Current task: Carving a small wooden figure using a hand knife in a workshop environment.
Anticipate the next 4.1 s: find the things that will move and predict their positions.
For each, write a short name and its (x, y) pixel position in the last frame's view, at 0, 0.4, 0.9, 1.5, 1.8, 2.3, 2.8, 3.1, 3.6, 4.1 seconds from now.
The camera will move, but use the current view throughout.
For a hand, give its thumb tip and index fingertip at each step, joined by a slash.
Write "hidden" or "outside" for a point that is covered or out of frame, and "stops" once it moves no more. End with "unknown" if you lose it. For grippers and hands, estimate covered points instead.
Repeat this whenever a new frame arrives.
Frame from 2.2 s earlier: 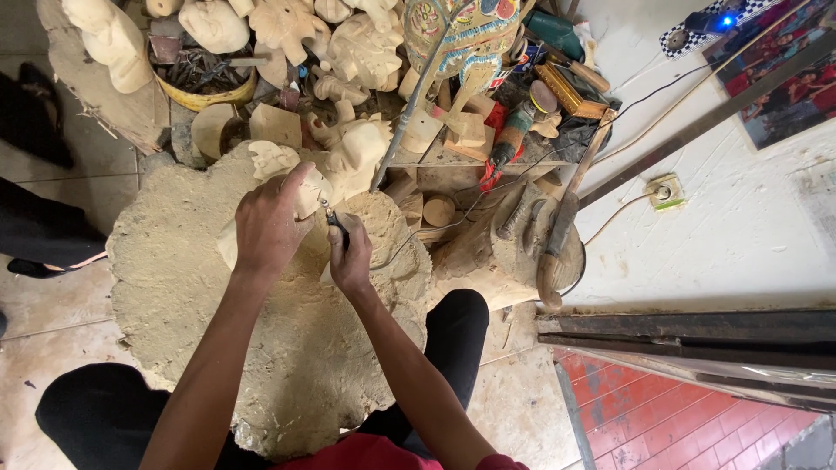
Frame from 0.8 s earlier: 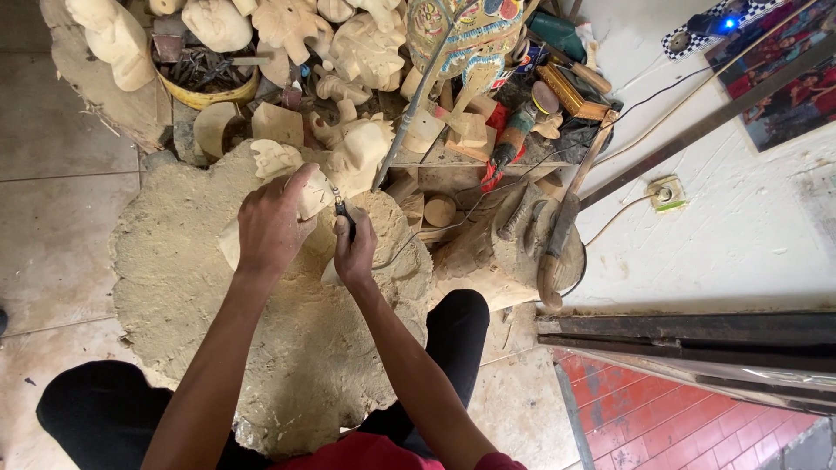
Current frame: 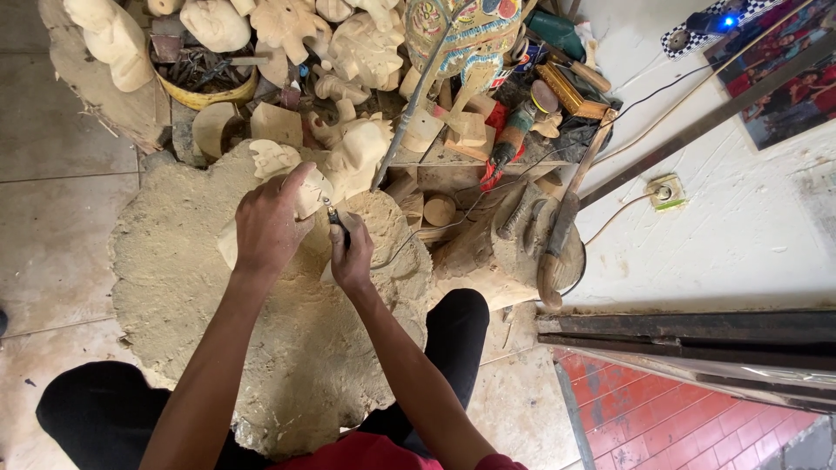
pale carved wooden figure head: (307, 201) (310, 203) (311, 202) (305, 200) (313, 202) (309, 201) (310, 201) (313, 195) (297, 204) (289, 205)
left hand: (305, 214)/(307, 164) (308, 214)/(309, 166) (307, 212)/(310, 166) (308, 212)/(306, 162) (309, 213)/(310, 164) (306, 211)/(309, 164) (310, 212)/(313, 159) (304, 211)/(309, 163) (302, 219)/(298, 155) (295, 219)/(284, 156)

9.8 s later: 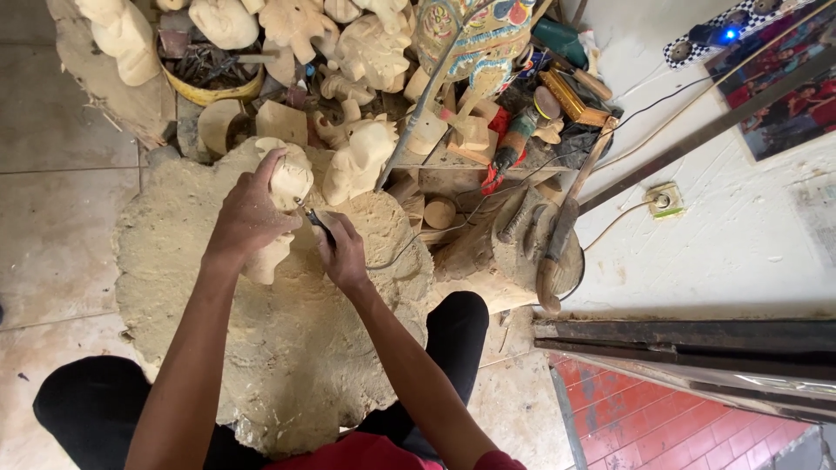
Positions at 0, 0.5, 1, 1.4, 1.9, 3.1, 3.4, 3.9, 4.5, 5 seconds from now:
pale carved wooden figure head: (286, 201) (291, 203) (288, 202) (290, 204) (290, 209) (303, 212) (303, 212) (305, 212) (308, 214) (311, 215)
black corded pen-shaped carving tool: (320, 225) (326, 219) (326, 219) (322, 222) (326, 219) (339, 216) stops
left hand: (297, 223)/(284, 152) (300, 226)/(291, 157) (293, 226)/(284, 156) (295, 227)/(290, 154) (304, 231)/(291, 157) (306, 230)/(303, 161) (305, 229)/(303, 159) (308, 231)/(306, 165) (310, 234)/(313, 167) (312, 233)/(317, 168)
right hand: (316, 227)/(316, 213) (322, 221)/(322, 209) (322, 221)/(322, 207) (316, 224)/(317, 212) (321, 223)/(321, 208) (334, 218)/(338, 204) (333, 217)/(336, 203) (334, 218)/(337, 205) stops

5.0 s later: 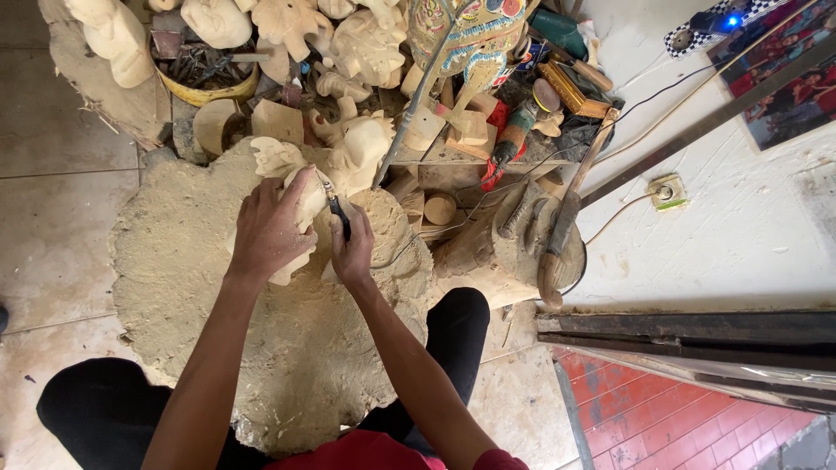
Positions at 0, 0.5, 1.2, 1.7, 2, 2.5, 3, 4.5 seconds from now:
pale carved wooden figure head: (306, 214) (305, 214) (296, 215) (291, 215) (295, 217) (285, 203) stops
left hand: (307, 232)/(310, 166) (308, 232)/(311, 163) (308, 231)/(274, 161) (306, 217)/(274, 163) (310, 217)/(288, 170) (299, 204)/(276, 156) (306, 209)/(286, 159) (303, 212)/(285, 168)
right hand: (335, 215)/(339, 200) (332, 216)/(335, 200) (326, 219)/(329, 206) (326, 221)/(330, 208) (332, 219)/(335, 206) (324, 222)/(326, 210) stops

